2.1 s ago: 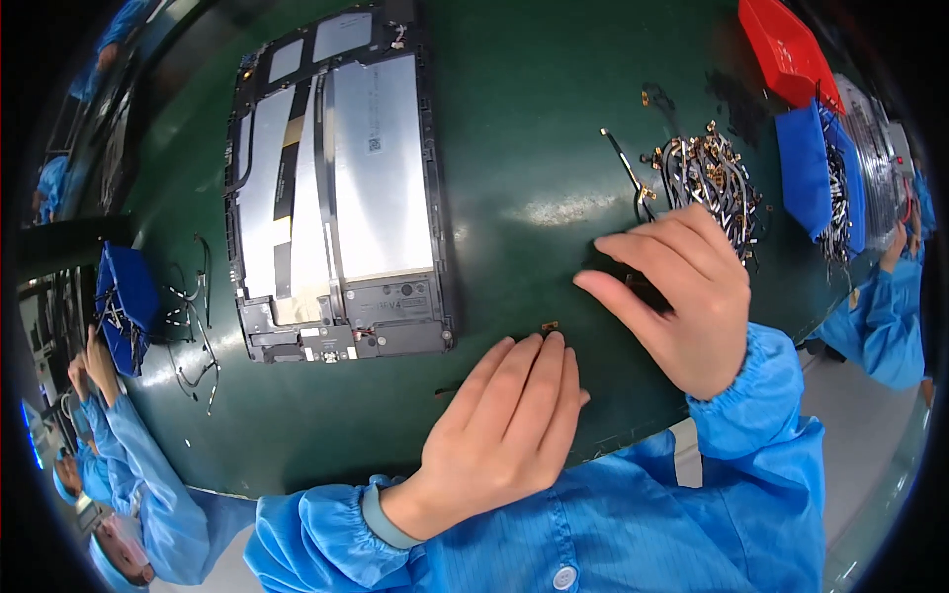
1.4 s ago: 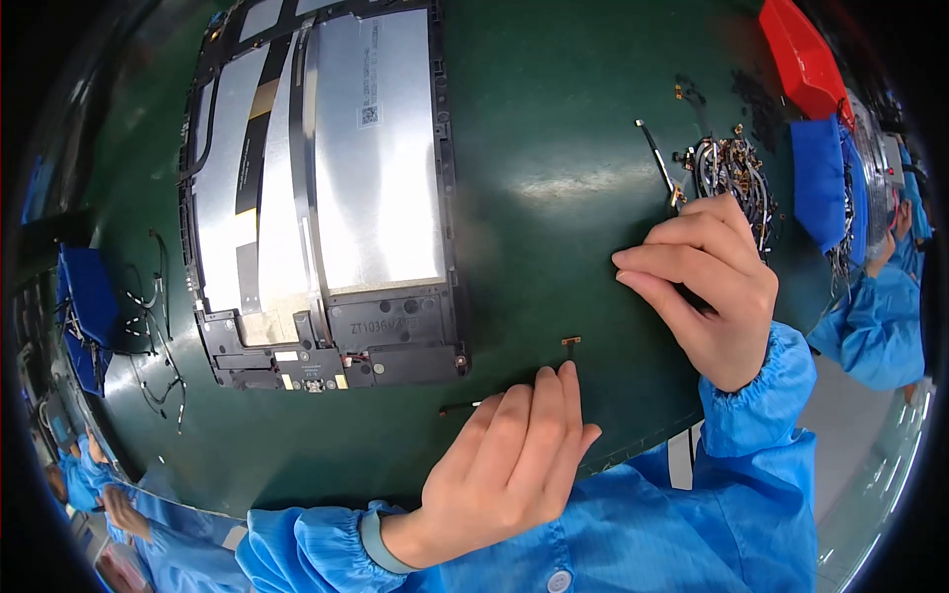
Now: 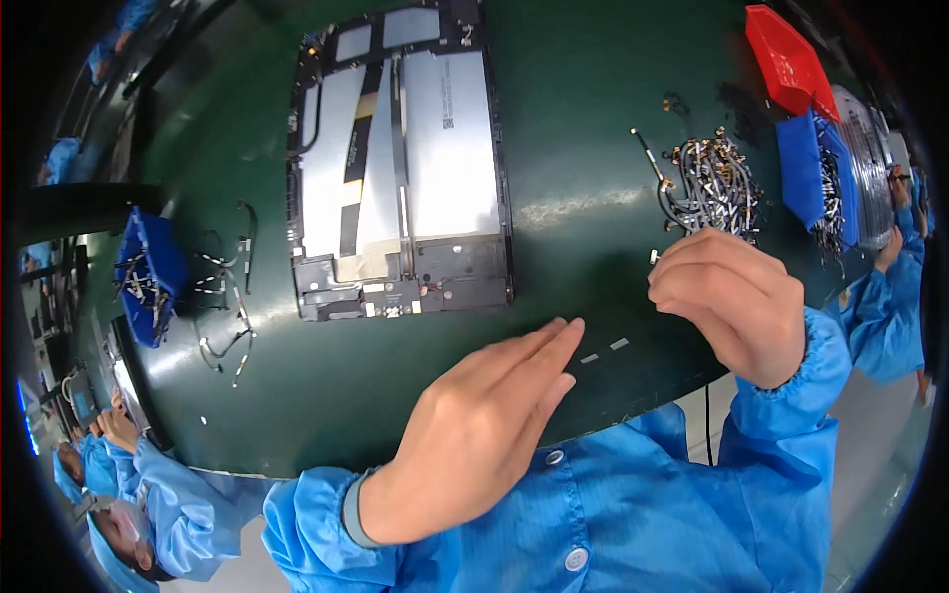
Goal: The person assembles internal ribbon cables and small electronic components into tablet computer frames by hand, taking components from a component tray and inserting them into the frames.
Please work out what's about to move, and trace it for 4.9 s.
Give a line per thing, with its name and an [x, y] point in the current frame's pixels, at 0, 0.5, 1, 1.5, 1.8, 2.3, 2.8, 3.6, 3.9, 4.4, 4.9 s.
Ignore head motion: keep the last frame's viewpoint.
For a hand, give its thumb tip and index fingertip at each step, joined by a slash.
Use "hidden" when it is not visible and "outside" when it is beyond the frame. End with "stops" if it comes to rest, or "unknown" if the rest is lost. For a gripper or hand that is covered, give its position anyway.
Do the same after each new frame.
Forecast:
thin black ribbon cable: [601, 351] [667, 392] [680, 408] [346, 272] [381, 280] [456, 307] [393, 157] [387, 166] [382, 166] [379, 154] [379, 157]
left hand: [556, 383]/[573, 331] [629, 416]/[664, 364] [674, 423]/[696, 372] [311, 286]/[336, 271] [338, 297]/[357, 278] [449, 376]/[455, 331] [331, 284]/[322, 241] [361, 266]/[355, 228] [388, 250]/[388, 213] [390, 242]/[382, 209] [379, 239]/[380, 207]
right hand: [661, 307]/[665, 287] [687, 386]/[716, 359] [686, 401]/[711, 382] [803, 67]/[803, 61] [789, 46]/[775, 8] [469, 267]/[407, 254] [369, 155]/[369, 139] [384, 138]/[378, 131] [387, 139]/[373, 132] [371, 126]/[374, 115] [379, 120]/[376, 112]

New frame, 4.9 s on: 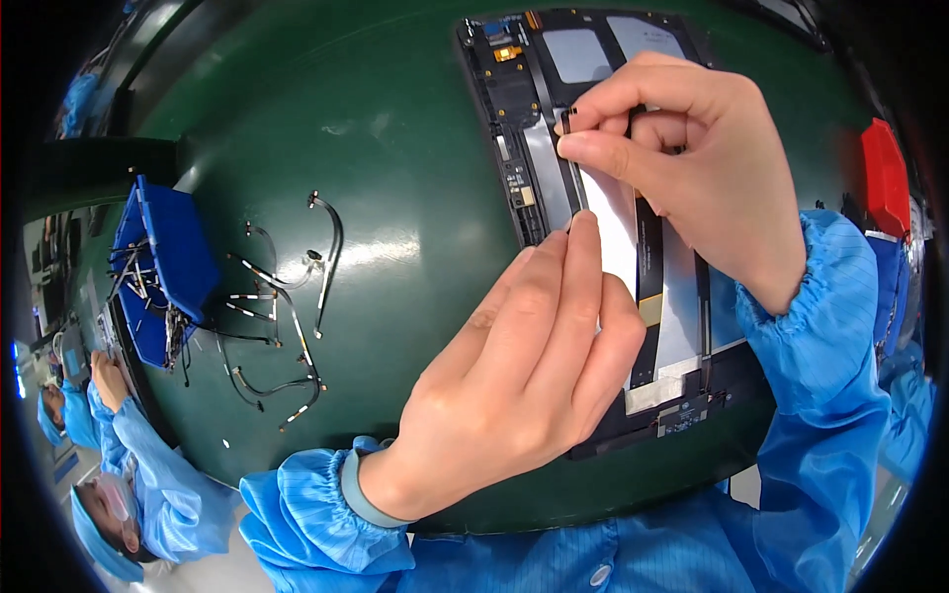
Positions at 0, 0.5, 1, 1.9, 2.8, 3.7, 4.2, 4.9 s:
black tablet frame with silver panel: [623, 230] [623, 230] [623, 230] outside outside stops
black tablet frame with silver panel: [782, 17] [782, 17] [782, 17] [782, 17] [782, 17] [782, 17] outside [642, 341]
thin black ribbon cable: [332, 259] [332, 259] [332, 259] [353, 218] [834, 486] [830, 430] outside [633, 496]
left hand: [555, 307]/[578, 275] [556, 304]/[581, 270] [593, 330]/[588, 284] [319, 207]/[296, 188] [752, 560]/[794, 484] [827, 455]/[837, 432] outside [593, 575]/[606, 555]
right hand: [582, 145]/[581, 132] [588, 140]/[593, 124] [628, 225]/[595, 183] outside [785, 546]/[831, 533] [868, 422]/[888, 418] [826, 59]/[827, 43] [777, 209]/[756, 96]

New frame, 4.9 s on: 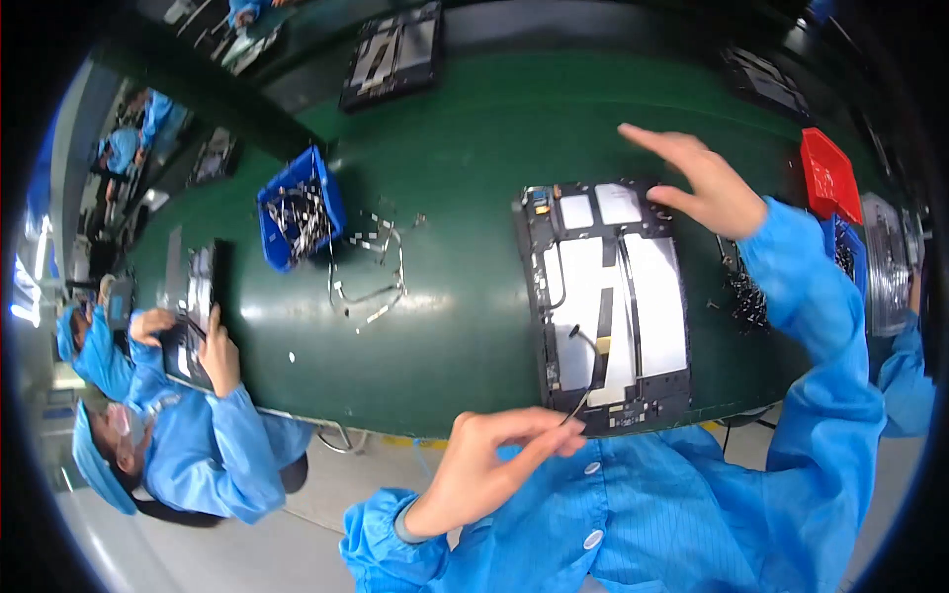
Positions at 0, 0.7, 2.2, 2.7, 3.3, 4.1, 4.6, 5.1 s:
thin black ribbon cable: [590, 381] [567, 320] [560, 307] [562, 292] [561, 292] [559, 292] [557, 288] [552, 299]
left hand: [559, 430]/[571, 421] [513, 345]/[528, 314] [546, 363]/[560, 341] [562, 351]/[562, 327] [561, 343]/[560, 331] [554, 338]/[559, 335] [556, 347]/[554, 338] [510, 364]/[524, 344]
right hand: [657, 193]/[622, 134] [575, 310]/[567, 298] [577, 291]/[564, 274] [575, 279]/[565, 261] [572, 283]/[567, 267] [575, 281]/[573, 263] [575, 281]/[569, 265] [660, 310]/[634, 264]

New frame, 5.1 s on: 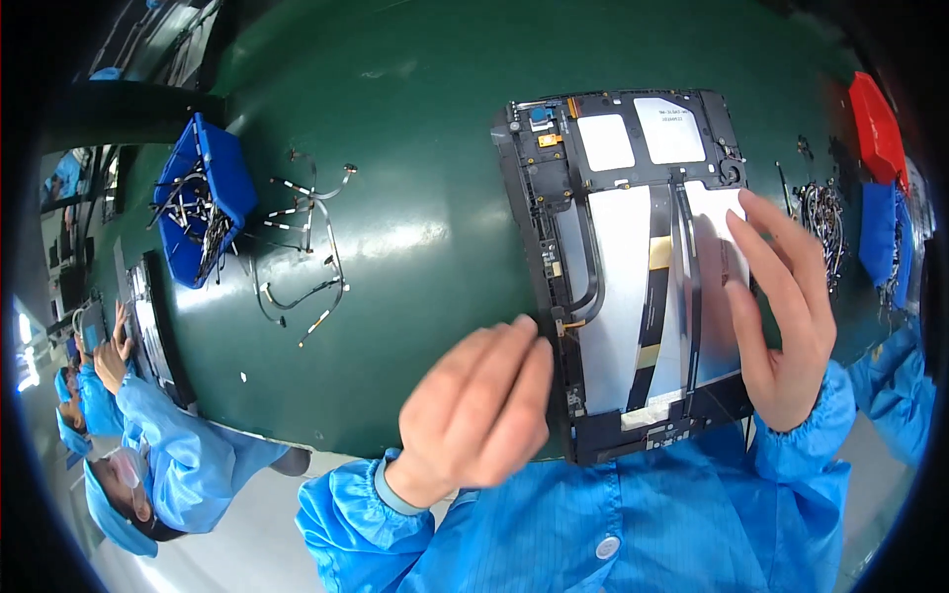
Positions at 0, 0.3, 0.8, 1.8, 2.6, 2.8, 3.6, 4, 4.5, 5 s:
black tablet frame with silver panel: [641, 274] [639, 265] outside [223, 32] stops
black tablet frame with silver panel: hidden hidden hidden outside [675, 145] stops
thin black ribbon cable: hidden hidden hidden hidden [792, 156] [824, 163] [787, 319] [736, 283] [721, 280] [723, 280]
left hand: [533, 372]/[554, 344] [527, 357]/[559, 307] outside outside [587, 390]/[579, 334] [664, 471]/[681, 439] [743, 342]/[780, 302] [719, 334]/[734, 307] [697, 321]/[711, 293] [709, 327]/[720, 306]
right hand: [744, 287]/[725, 224] [740, 321]/[776, 242] outside outside [796, 155]/[794, 144] [829, 159]/[835, 154] [818, 286]/[822, 275] [811, 149]/[811, 135] [804, 179]/[804, 157] [765, 246]/[769, 225]

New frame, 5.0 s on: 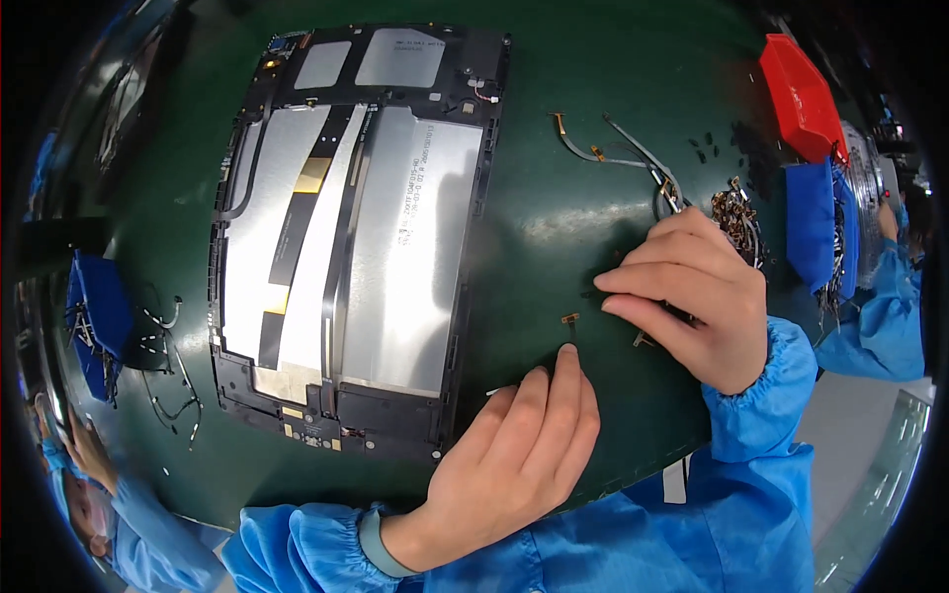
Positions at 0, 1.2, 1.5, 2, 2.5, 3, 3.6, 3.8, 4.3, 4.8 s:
black tablet frame with silver panel: [353, 245] [353, 245] [353, 245] [353, 245] [353, 245] [353, 245] [353, 245] [397, 270] [395, 279] [395, 279]
thin black ribbon cable: [566, 347] [562, 368] [654, 432] [688, 485] [663, 479] [327, 320] [393, 391] [434, 418] [365, 293] [359, 313]
left hand: [551, 407]/[564, 380] [543, 451]/[571, 409] [606, 493]/[643, 433] [654, 536]/[714, 465] [651, 519]/[690, 468] [257, 397]/[291, 347] [311, 435]/[365, 420] [390, 482]/[424, 459] [289, 455]/[280, 420] [313, 413]/[307, 365]
right hand: [623, 294]/[621, 270] [588, 359]/[581, 339] [758, 406]/[769, 396] [723, 494]/[765, 501] [670, 512]/[712, 505] [828, 103]/[824, 94] [819, 111]/[812, 80] [539, 412]/[455, 400] [317, 300]/[313, 282] [335, 297]/[319, 279]

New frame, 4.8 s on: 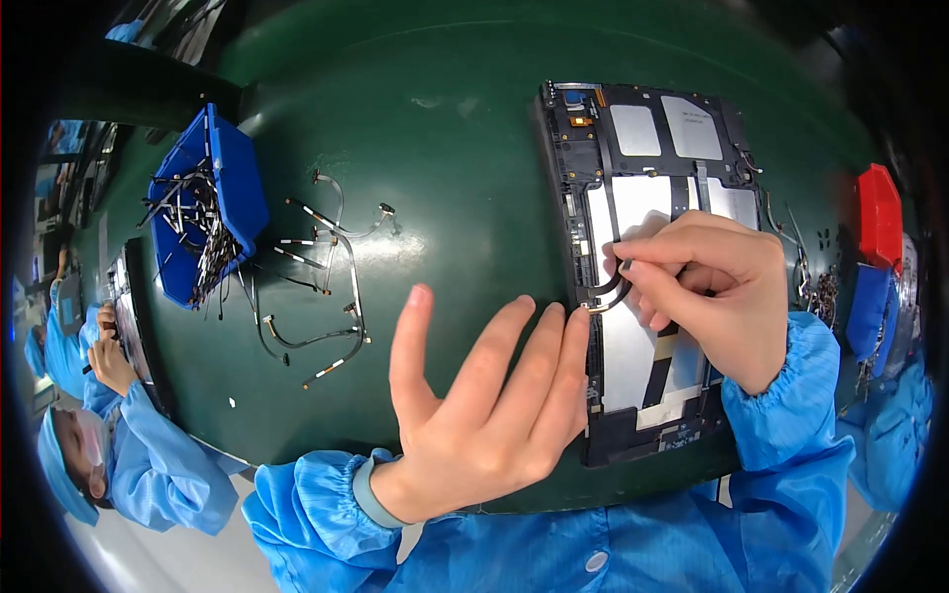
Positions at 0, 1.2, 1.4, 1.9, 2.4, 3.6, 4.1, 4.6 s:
black tablet frame with silver panel: [655, 271] [655, 271] [655, 271] [655, 271] [685, 276] outside stops
thin black ribbon cable: [623, 289] [623, 268] [617, 262] [610, 264] [571, 249] hidden hidden hidden
curved gray ribbon cable: [771, 229] [771, 229] [771, 229] [771, 229] [771, 229] [764, 223] [841, 354] hidden
curved gray ribbon cable: [791, 234] [791, 234] [791, 234] [791, 234] [791, 234] [798, 218] [787, 209] [767, 197]
ribbon cable with white tabs: hidden hidden hidden hidden hidden hidden [711, 352] [731, 340]
left hand: [547, 371]/[570, 323] [627, 364]/[620, 323] [629, 359]/[610, 317] [625, 357]/[610, 317] [549, 415]/[537, 335] [739, 190]/[745, 171] [758, 315]/[811, 304] [714, 246]/[713, 216]
right hand: [632, 271]/[618, 250] [636, 230]/[629, 206] [632, 221]/[628, 203] [642, 223]/[637, 209] [703, 383]/[764, 298] [799, 238]/[807, 234] [731, 314]/[734, 302] [767, 260]/[773, 242]

